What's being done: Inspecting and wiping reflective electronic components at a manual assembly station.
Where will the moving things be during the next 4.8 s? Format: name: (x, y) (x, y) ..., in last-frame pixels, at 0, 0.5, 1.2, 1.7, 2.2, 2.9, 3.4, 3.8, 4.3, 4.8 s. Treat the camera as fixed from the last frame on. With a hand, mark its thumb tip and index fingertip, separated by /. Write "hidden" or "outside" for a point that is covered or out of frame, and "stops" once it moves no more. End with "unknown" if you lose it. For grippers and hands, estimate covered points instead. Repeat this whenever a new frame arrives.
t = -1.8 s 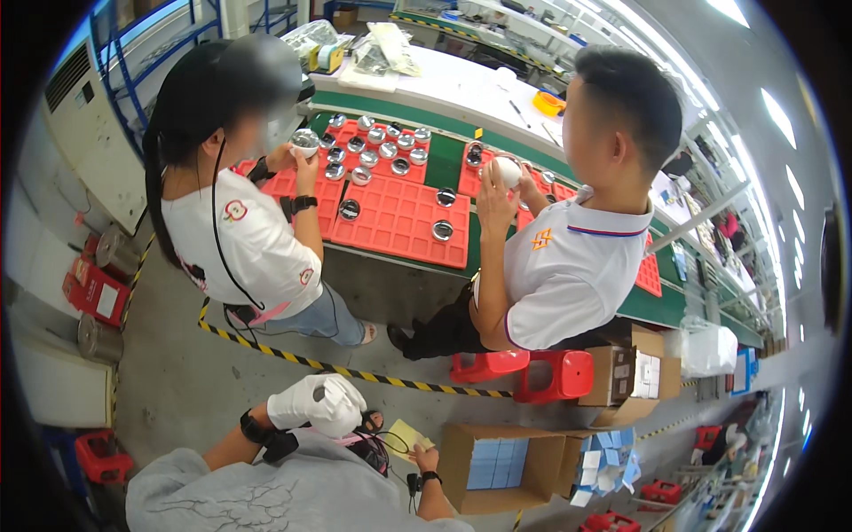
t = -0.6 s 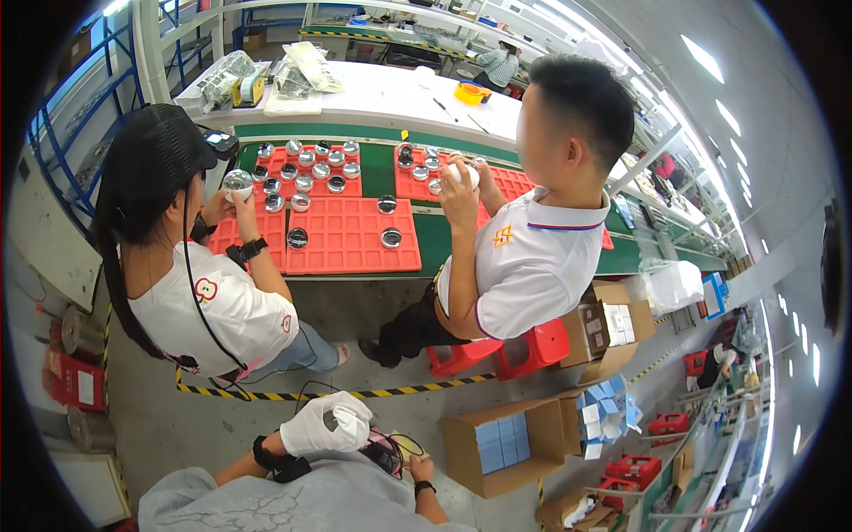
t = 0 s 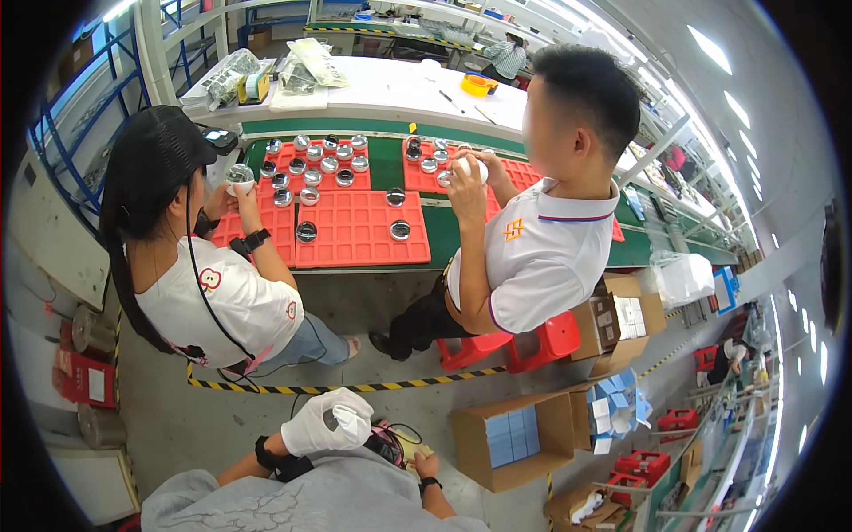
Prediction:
round white device with glossy dome: (346, 423) (338, 418) (328, 412) (359, 420) (529, 410) (577, 333) (583, 299) (597, 278) stops
white wiping cloth: (353, 427) (344, 423) (333, 417) (360, 426) (529, 413) (579, 335) (584, 300) (598, 279) stops
yellow sticker sheet: (414, 451) (407, 443) (404, 445) (444, 464) (544, 437) (596, 310) (587, 254) (579, 221) stops
right hand: (415, 453)/(417, 454) (412, 445)/(413, 449) (411, 447)/(413, 452) (444, 473)/(442, 471) (523, 452)/(518, 453) (585, 332)/(579, 335) (579, 266)/(577, 271) (575, 257)/(570, 257) (576, 252)/(566, 254) (594, 256)/(579, 251)

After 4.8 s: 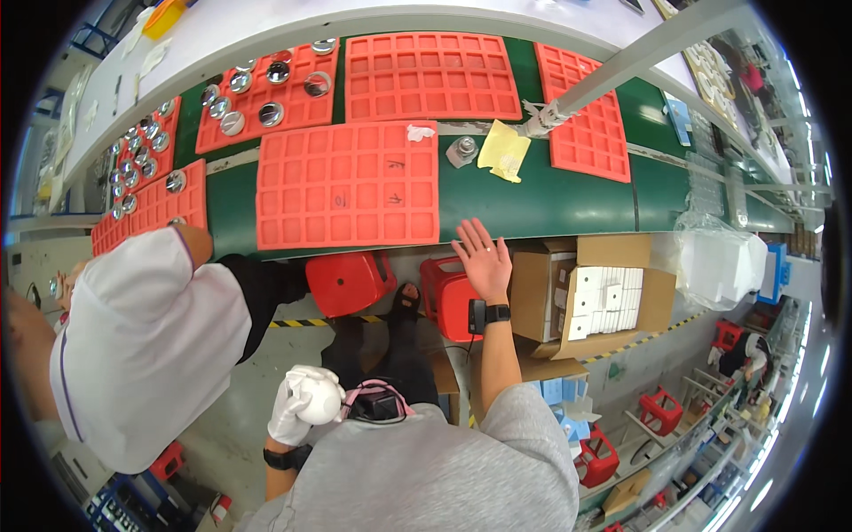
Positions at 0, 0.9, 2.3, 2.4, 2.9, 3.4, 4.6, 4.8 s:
round white device with glossy dome: (317, 400) (283, 413) (284, 323) (293, 317) (334, 218) (377, 223) (365, 184) (372, 193)
white wiping cloth: (319, 403) (281, 420) (284, 326) (293, 318) (336, 215) (379, 218) (370, 178) (374, 186)
glass pump dispenser bottle: (462, 152) (462, 152) (462, 152) (462, 152) (478, 156) (526, 168) (473, 167) (473, 167)
red plastic stool: (450, 299) (450, 299) (450, 299) (450, 299) (450, 299) (450, 299) (414, 300) (418, 311)
left hand: (308, 394)/(319, 377) (266, 416)/(285, 392) (274, 313)/(280, 295) (286, 306)/(289, 294) (338, 207)/(331, 203) (388, 220)/(380, 206) (375, 205)/(359, 164) (381, 213)/(368, 167)
right hand: (505, 236)/(474, 220) (471, 312)/(456, 304) (455, 217)/(456, 218) (458, 206)/(465, 206) (470, 164)/(488, 148) (518, 177)/(539, 159) (408, 290)/(412, 286) (410, 307)/(418, 309)

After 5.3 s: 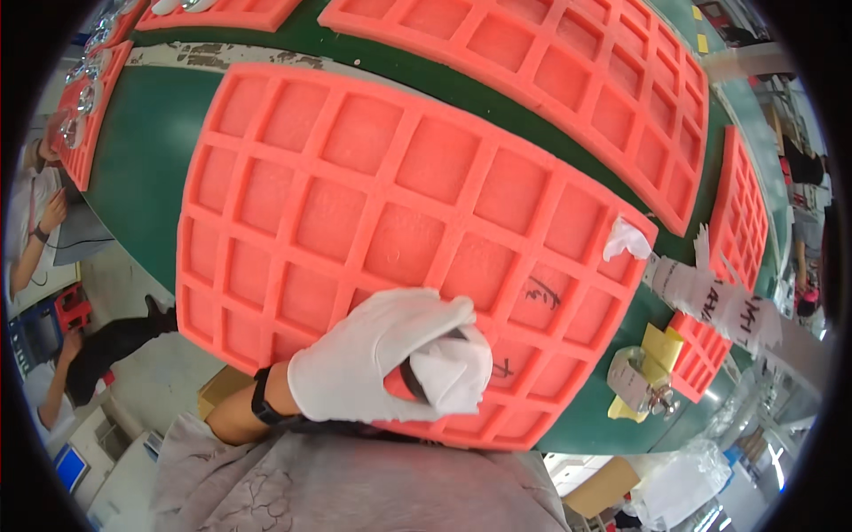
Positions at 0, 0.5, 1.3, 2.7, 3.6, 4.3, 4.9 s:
round white device with glossy dome: (446, 368) (449, 337) (449, 337) (449, 337) (449, 337) (469, 339) (456, 343)
white wiping cloth: (454, 370) (465, 341) (465, 341) (465, 341) (465, 341) (528, 307) (543, 335)
left hand: (434, 411)/(476, 300) (397, 423)/(387, 292) (403, 439)/(412, 449) (393, 430)/(398, 441) (396, 449)/(420, 443) (466, 381)/(470, 315) (436, 376)/(485, 342)
right hand: (417, 333)/(418, 317) (404, 393)/(409, 355) (478, 494)/(432, 383) (404, 433)/(415, 439) (413, 457)/(430, 459) (544, 355)/(548, 355) (506, 389)/(510, 391)

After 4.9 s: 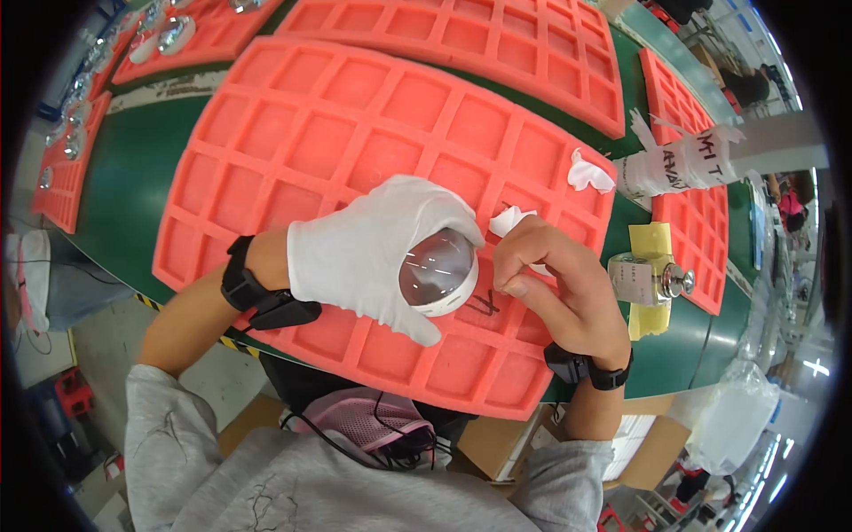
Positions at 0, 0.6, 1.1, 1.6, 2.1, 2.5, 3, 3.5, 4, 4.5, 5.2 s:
round white device with glossy dome: (438, 271) (458, 284) (443, 294) (439, 306) (436, 309) (436, 310) (438, 313) (435, 308) (432, 294) (428, 294) (438, 287)
white wiping cloth: (511, 222) (511, 222) (511, 222) (511, 222) (511, 222) (511, 222) (511, 222) (511, 222) (511, 222) (511, 222) (522, 260)
tiny red and white sticker tab: hidden hidden hidden hidden hidden hidden hidden hidden (444, 311) (449, 297) (461, 281)
left hand: (425, 309)/(463, 246) (437, 309)/(464, 256) (441, 324)/(489, 249) (432, 338)/(478, 274) (427, 340)/(474, 274) (427, 342)/(477, 275) (428, 341)/(474, 277) (425, 340)/(476, 274) (420, 342)/(480, 265) (409, 331)/(475, 274) (439, 324)/(478, 263)
right hand: (503, 286)/(506, 279) (483, 304)/(477, 286) (492, 328)/(487, 325) (446, 334)/(464, 324) (437, 333)/(462, 321) (433, 333)/(461, 323) (447, 329)/(472, 331) (444, 330)/(473, 322) (533, 345)/(538, 331) (565, 330)/(572, 302) (544, 287)/(545, 270)

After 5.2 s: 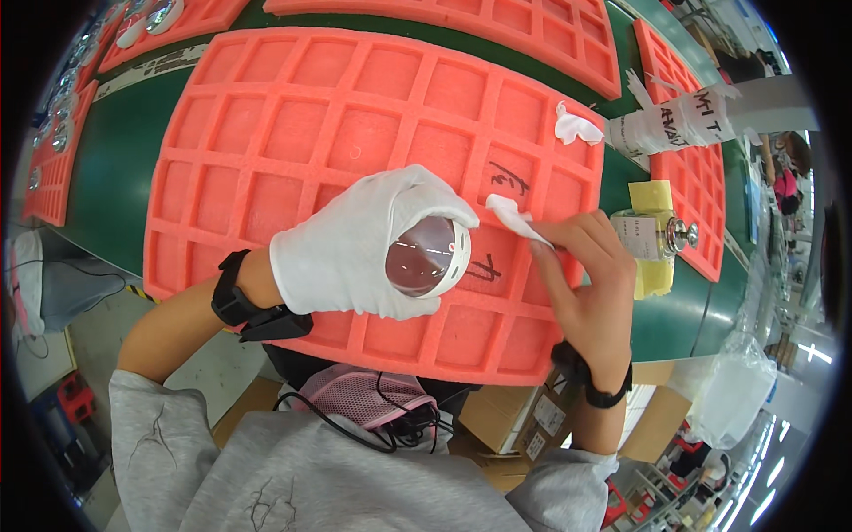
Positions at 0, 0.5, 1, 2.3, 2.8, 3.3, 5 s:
round white device with glossy dome: (427, 255) (426, 267) (434, 279) (431, 272) (428, 266) (428, 268) (432, 279)
white wiping cloth: (515, 219) (463, 279) (473, 290) (485, 242) stops
tiny red and white sticker tab: (451, 247) hidden hidden (460, 273) (454, 267) (454, 272) (459, 283)
left hand: (432, 296)/(468, 226) (419, 303)/(471, 226) (421, 312)/(469, 238) (423, 302)/(477, 232) (439, 293)/(471, 243) (440, 294)/(473, 247) (421, 316)/(472, 238)
right hand: (541, 251)/(541, 231) (440, 315)/(466, 276) (438, 312)/(456, 293) (445, 305)/(460, 282) (445, 299)/(456, 276) (439, 302)/(455, 283) (429, 319)/(444, 292)

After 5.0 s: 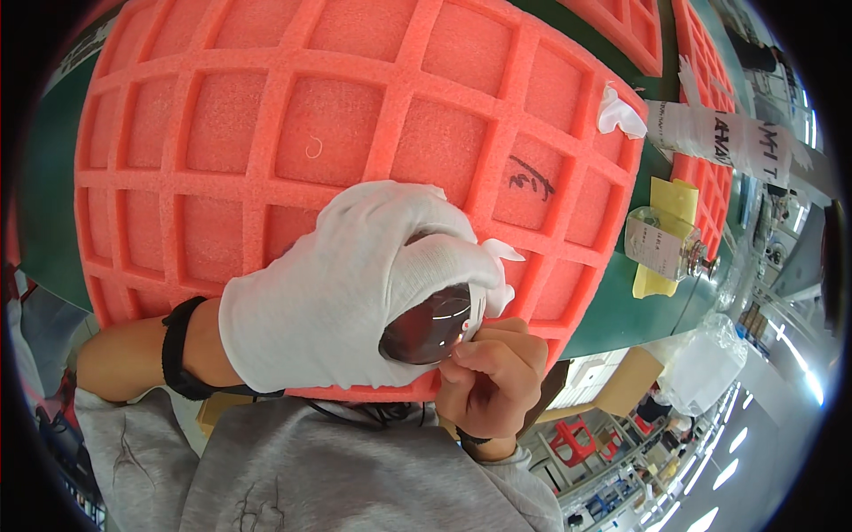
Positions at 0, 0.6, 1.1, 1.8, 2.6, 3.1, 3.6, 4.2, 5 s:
tiny red and white sticker tab: (465, 326) (464, 322) (453, 315) (475, 311) (478, 308) (481, 307) (478, 307) (477, 314) hidden
left hand: (416, 351)/(488, 279) (423, 347)/(491, 276) (417, 365)/(492, 278) (437, 330)/(476, 283) (431, 331)/(461, 290) (426, 335)/(468, 289) (428, 330)/(469, 278) (423, 334)/(464, 279) (427, 334)/(472, 272)
right hand: (424, 349)/(448, 342) (437, 341)/(452, 349) (451, 343)/(480, 335) (475, 336)/(485, 326) (475, 346)/(475, 327) (473, 346)/(477, 326) (481, 341)/(476, 324) (477, 348)/(478, 334) (484, 360)/(473, 336)

